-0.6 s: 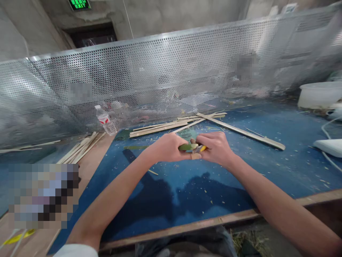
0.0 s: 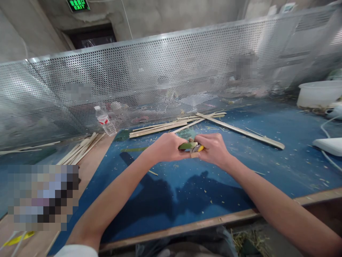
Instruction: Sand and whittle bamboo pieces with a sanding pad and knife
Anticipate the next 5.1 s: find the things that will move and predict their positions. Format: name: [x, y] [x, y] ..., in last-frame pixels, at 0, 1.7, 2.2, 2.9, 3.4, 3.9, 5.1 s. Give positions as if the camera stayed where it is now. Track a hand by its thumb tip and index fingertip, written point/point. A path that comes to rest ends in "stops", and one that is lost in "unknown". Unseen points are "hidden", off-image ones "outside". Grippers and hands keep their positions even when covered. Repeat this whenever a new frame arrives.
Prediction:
green bamboo strip: [184, 146] [181, 143] [181, 143] [180, 136] [183, 141] stops
left hand: [198, 155]/[177, 154] [188, 150]/[173, 149] [188, 151]/[174, 150] [187, 143]/[185, 137] [192, 151]/[182, 146] stops

